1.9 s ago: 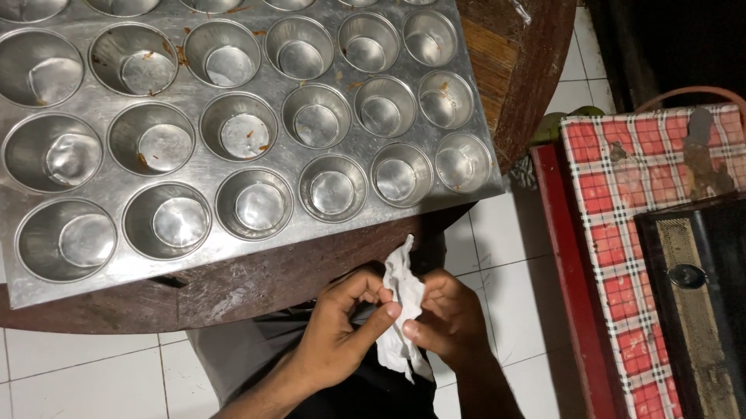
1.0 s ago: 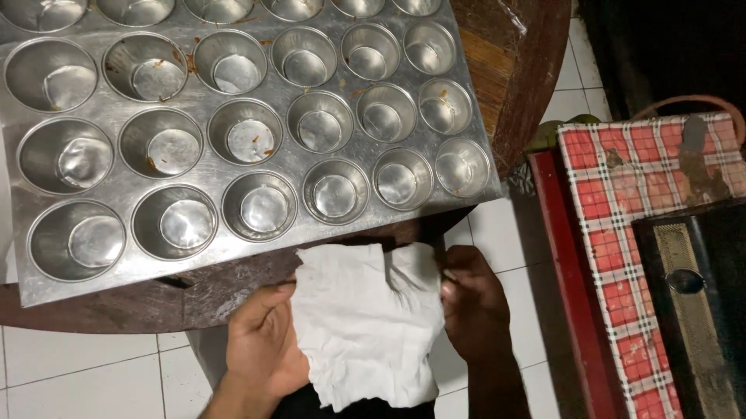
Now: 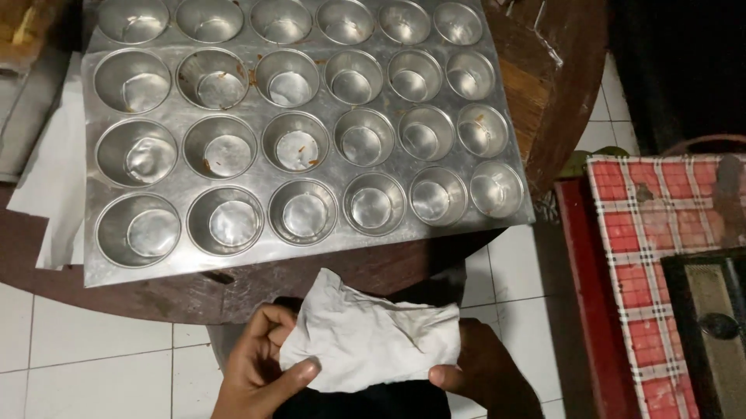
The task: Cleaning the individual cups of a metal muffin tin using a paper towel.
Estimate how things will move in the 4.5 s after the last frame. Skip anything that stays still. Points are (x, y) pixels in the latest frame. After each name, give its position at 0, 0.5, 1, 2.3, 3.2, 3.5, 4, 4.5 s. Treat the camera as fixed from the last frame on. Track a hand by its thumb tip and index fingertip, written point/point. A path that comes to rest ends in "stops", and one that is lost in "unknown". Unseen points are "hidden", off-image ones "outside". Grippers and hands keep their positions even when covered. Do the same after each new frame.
white paper towel: (371, 338) (365, 325) (353, 320) (388, 341) (379, 340) (384, 337) (387, 348) (386, 339)
left hand: (313, 362)/(298, 333) (317, 362)/(299, 339) (321, 351)/(322, 342) (386, 349)/(376, 359) (352, 314)/(356, 319) (371, 334)/(368, 316) (346, 339)/(357, 359) (390, 357)/(377, 324)
right hand: (428, 370)/(403, 330) (435, 336)/(447, 317) (422, 329)/(419, 328) (374, 378)/(380, 306) (396, 329)/(401, 296) (394, 335)/(403, 301) (424, 333)/(411, 348) (396, 340)/(405, 330)

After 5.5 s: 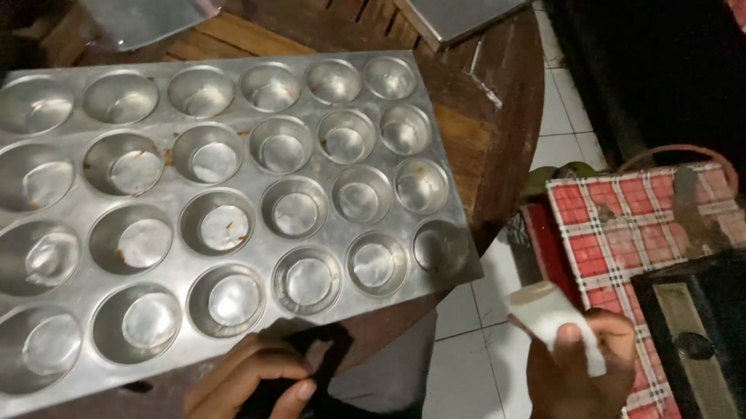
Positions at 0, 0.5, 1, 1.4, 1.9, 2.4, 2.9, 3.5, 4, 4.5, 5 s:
white paper towel: (552, 321) (412, 268) (392, 288) (382, 255) (402, 299) (402, 295) (360, 226) (311, 282) (289, 323) (325, 276) (291, 303)
left hand: (316, 370)/(308, 375) (322, 313)/(320, 296) (316, 324)/(318, 302) (314, 333)/(317, 305) (314, 331)/(314, 306) (315, 331)/(316, 307) (315, 328)/(316, 305) (310, 323)/(287, 312) (278, 332)/(274, 337) (313, 331)/(277, 328) (288, 333)/(279, 330)
right hand: (553, 312)/(575, 333) (403, 265)/(388, 251) (388, 287)/(378, 275) (384, 270)/(370, 263) (416, 325)/(399, 313) (417, 316)/(401, 314) (361, 276)/(362, 233) (304, 355)/(304, 306) (283, 365)/(268, 309) (365, 316)/(322, 298) (305, 351)/(284, 326)

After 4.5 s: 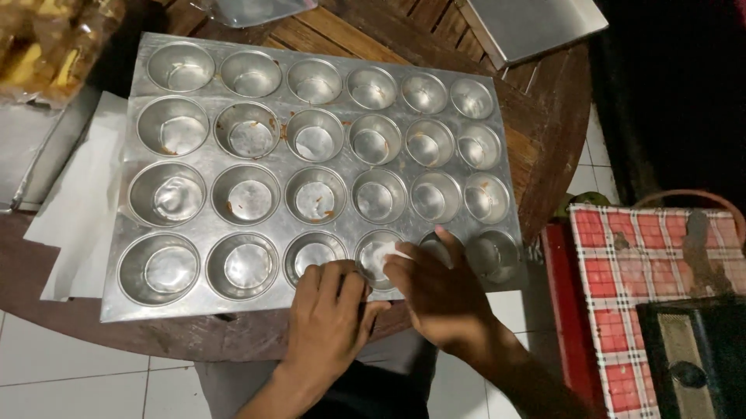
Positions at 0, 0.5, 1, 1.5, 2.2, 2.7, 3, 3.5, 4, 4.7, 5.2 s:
white paper towel: (394, 255) (375, 271) (394, 260) (418, 252) (299, 261) (341, 257) (335, 260) (314, 286) (288, 274) (249, 254) (125, 266)
left hand: (390, 298)/(357, 291) (370, 295)/(359, 292) (358, 297)/(350, 298) (360, 296)/(347, 300) (280, 303)/(266, 296) (280, 302)/(261, 303) (277, 303)/(259, 303) (281, 303)/(257, 307) (201, 313)/(174, 289) (199, 302)/(180, 296) (157, 311)/(117, 294)
right hand: (422, 295)/(392, 272) (381, 312)/(369, 289) (369, 334)/(369, 267) (386, 317)/(386, 265) (307, 293)/(282, 276) (321, 306)/(305, 277) (313, 317)/(300, 279) (323, 322)/(305, 296) (254, 268)/(211, 266) (236, 309)/(221, 285) (158, 260)/(127, 269)

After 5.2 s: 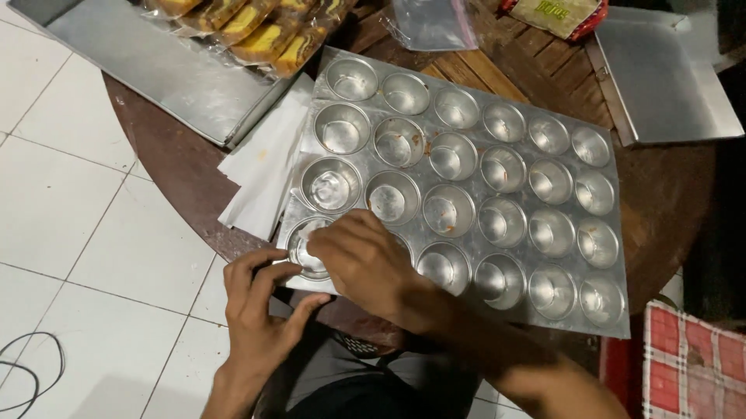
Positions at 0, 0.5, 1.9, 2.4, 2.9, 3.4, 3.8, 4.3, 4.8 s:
white paper towel: (312, 247) hidden (461, 239) (476, 238) (486, 272) (467, 287) (460, 258) (492, 259) (443, 282)
left hand: (328, 291)/(298, 269) (324, 287)/(300, 277) (370, 295)/(349, 276) stops
right hand: (334, 247)/(316, 250) (328, 268)/(325, 265) (429, 282)/(436, 232) (452, 281)/(458, 231) (450, 332)/(471, 279) (477, 317)/(465, 287) (459, 279)/(442, 273) (493, 256)/(489, 247) (444, 282)/(443, 292)

